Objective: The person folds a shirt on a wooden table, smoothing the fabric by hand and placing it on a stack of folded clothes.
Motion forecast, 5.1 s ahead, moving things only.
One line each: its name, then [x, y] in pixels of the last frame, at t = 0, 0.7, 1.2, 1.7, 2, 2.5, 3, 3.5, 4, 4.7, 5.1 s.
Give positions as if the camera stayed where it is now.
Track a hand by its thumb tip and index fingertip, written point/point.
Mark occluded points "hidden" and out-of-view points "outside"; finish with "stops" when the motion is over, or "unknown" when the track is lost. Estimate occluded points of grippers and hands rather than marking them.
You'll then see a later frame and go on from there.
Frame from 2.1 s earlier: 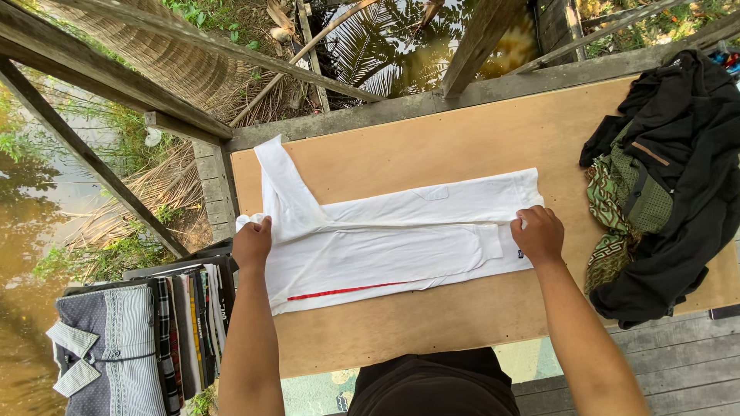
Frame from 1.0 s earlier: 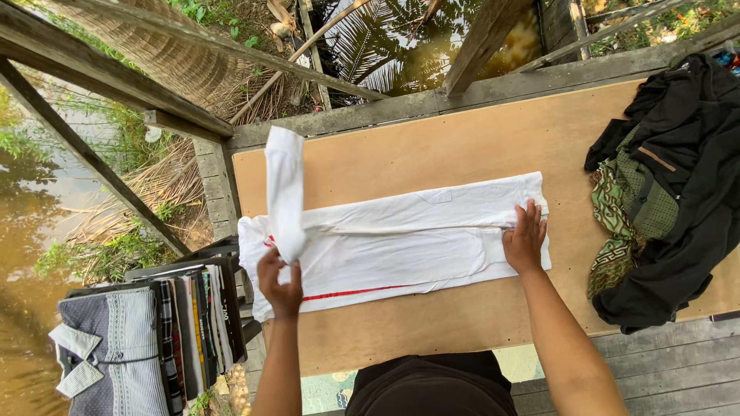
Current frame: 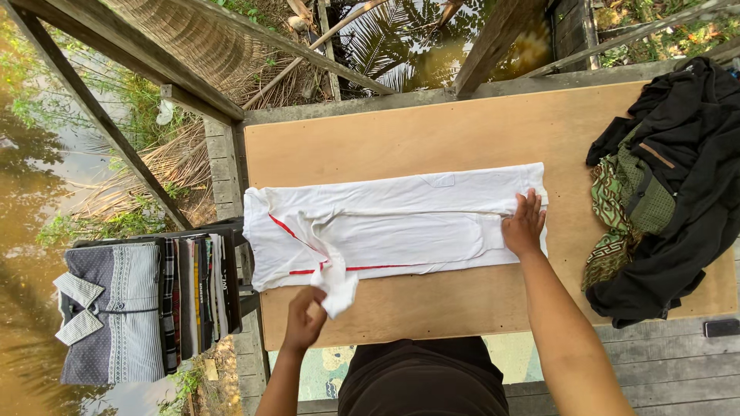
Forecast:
white hooded shirt with red stripes: [395, 226] [399, 225] [395, 221] [394, 228] [402, 231] [393, 224] [391, 223] [389, 224] [386, 234] [385, 241] [392, 229]
left hand: [328, 307]/[322, 303] [272, 192]/[262, 207] [270, 191]/[252, 187] [387, 212]/[370, 190] [358, 214]/[346, 194] [356, 303]/[332, 290] [351, 330]/[331, 323] [316, 344]/[313, 340] [348, 356]/[341, 350] [305, 301]/[325, 276] [299, 250]/[316, 241]
right hand: [509, 217]/[519, 190] [511, 220]/[522, 193] [510, 218]/[518, 196] [403, 217]/[409, 190] [458, 231]/[456, 206] [478, 240]/[490, 219] [453, 315]/[442, 292] [451, 317]/[437, 286] [378, 363]/[354, 324] [362, 343]/[347, 324] [412, 326]/[397, 311]

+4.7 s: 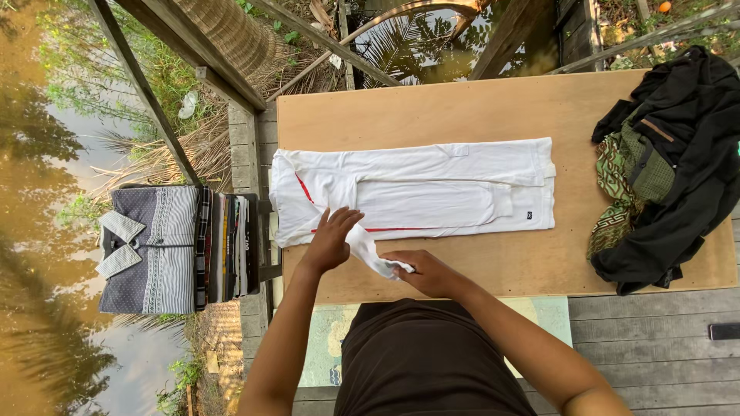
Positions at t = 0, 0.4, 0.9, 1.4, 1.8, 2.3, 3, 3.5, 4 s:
left hand: [338, 242]/[359, 217] [327, 208]/[343, 202] [327, 178]/[334, 178] [318, 162]/[319, 161] [303, 163]/[301, 167] [295, 160]/[292, 158] [405, 193]/[394, 167] [407, 193]/[401, 169] [368, 182]/[350, 160]
right hand: [394, 271]/[380, 255] [440, 258]/[426, 245] [488, 205]/[487, 202] [498, 175]/[499, 178] [497, 172]/[499, 173] [499, 169]/[508, 162] [424, 186]/[435, 160] [405, 191]/[412, 166] [487, 186]/[504, 166]

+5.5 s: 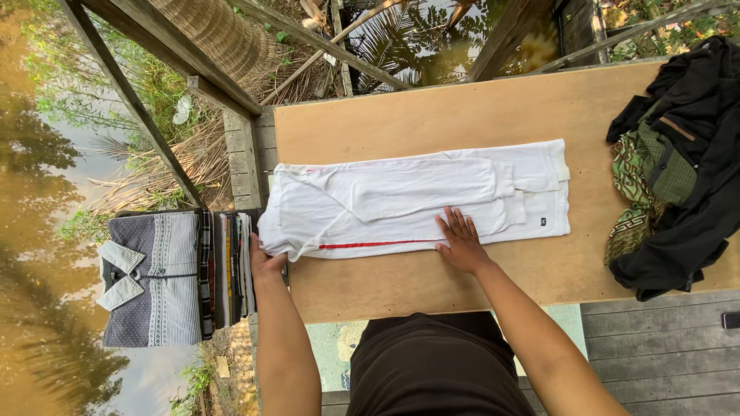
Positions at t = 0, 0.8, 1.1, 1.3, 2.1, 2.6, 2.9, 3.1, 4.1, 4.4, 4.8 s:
left hand: [250, 229]/[265, 222] [306, 257]/[300, 235] [298, 251]/[290, 247] [301, 251]/[295, 248] [298, 256]/[289, 263] [298, 253]/[293, 257] [293, 256]/[285, 262] [277, 248]/[271, 243] [366, 223]/[351, 196] [391, 228]/[382, 198] [395, 237]/[389, 204]
right hand: [437, 246]/[438, 216] [433, 244]/[436, 216] [401, 213]/[399, 183] [393, 200]/[386, 190] [406, 206]/[398, 195] [395, 207]/[396, 188] [394, 214]/[398, 189] [391, 220]/[397, 193] [407, 209]/[400, 191] [410, 217]/[406, 197] [490, 234]/[504, 217]

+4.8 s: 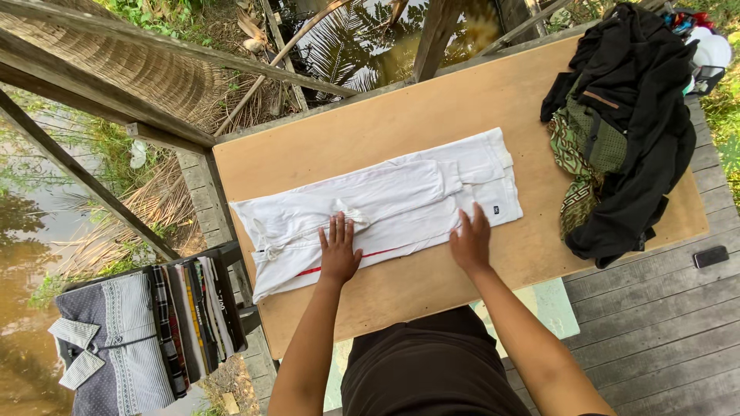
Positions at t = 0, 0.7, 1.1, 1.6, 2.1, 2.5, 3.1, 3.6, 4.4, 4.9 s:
white hooded shirt with red stripes: [379, 211] [380, 213] [383, 212] [383, 213] [352, 221] [351, 219] [336, 224] stops
left hand: [361, 251]/[348, 220] [423, 241]/[413, 211] [479, 220]/[459, 191] [453, 187]/[448, 184] [427, 194]/[430, 191] [405, 201]/[409, 194] [342, 244]/[343, 224] [327, 256]/[330, 233] [348, 248]/[303, 218] [338, 241]/[321, 216]
right hand: [452, 231]/[462, 211] [488, 185]/[511, 175] [487, 181]/[499, 174] [475, 180]/[474, 165] [448, 208]/[441, 196] [451, 198]/[454, 180] [377, 231]/[379, 202] [378, 229]/[384, 198] stops

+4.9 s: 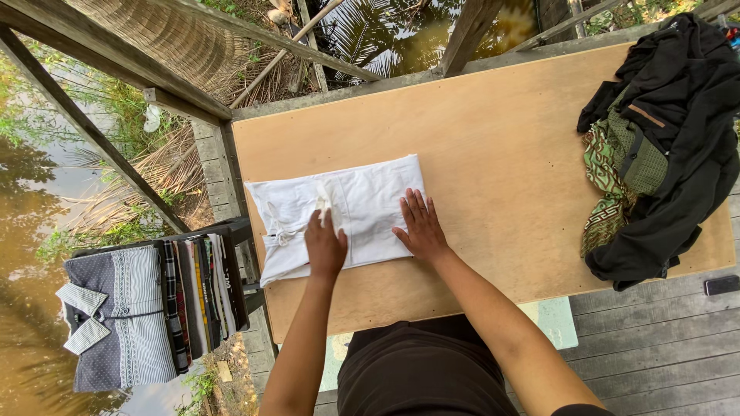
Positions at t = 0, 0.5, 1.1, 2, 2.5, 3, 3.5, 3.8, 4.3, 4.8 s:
white hooded shirt with red stripes: [339, 218] [337, 216] [340, 214] [337, 208] [337, 211] [342, 214] [337, 215] [337, 214] [345, 216] [413, 239]
left hand: [345, 235]/[329, 207] [365, 207]/[344, 187] [391, 206]/[375, 183] [370, 224]/[358, 199] [382, 228]/[379, 201] [344, 186]/[327, 166] [392, 229]/[385, 204] [361, 235]/[349, 209] [365, 238]/[349, 209] [438, 263]/[420, 231]
right hand: [393, 230]/[402, 197] [384, 207]/[394, 176] [390, 193]/[401, 163] [399, 218]/[412, 188] [382, 223]/[382, 195] [401, 180]/[408, 153] [392, 229]/[398, 199] [414, 214]/[428, 190] [415, 208]/[419, 204] [487, 227]/[489, 220]

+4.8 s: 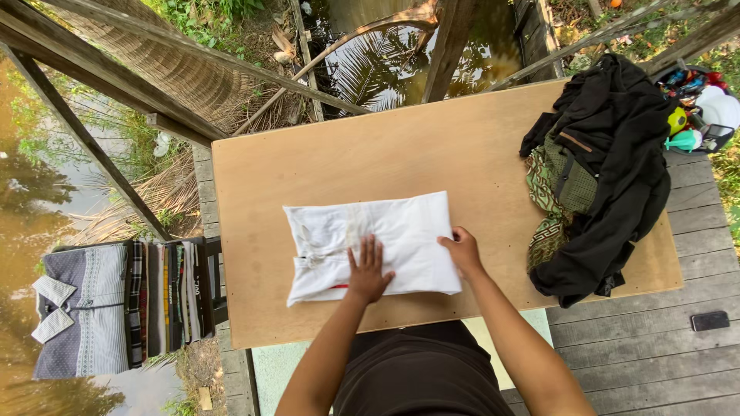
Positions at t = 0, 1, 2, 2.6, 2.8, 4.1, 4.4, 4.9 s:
white hooded shirt with red stripes: [371, 248] [372, 266] [372, 263] [366, 263] [368, 261] [367, 265] [365, 266] [375, 258]
left hand: [394, 272]/[378, 241] [356, 262]/[364, 254] [340, 251]/[342, 256] [338, 248]/[323, 237] [371, 252]/[355, 226] [345, 280]/[337, 277] [349, 288]/[347, 279] [336, 277]/[341, 266]
right hand: [439, 239]/[442, 233] [379, 274]/[392, 246] [373, 272]/[382, 243] [371, 268]/[380, 239] [376, 251]/[387, 223] [386, 280]/[395, 249] [378, 315]/[374, 274] [375, 290]/[360, 265]

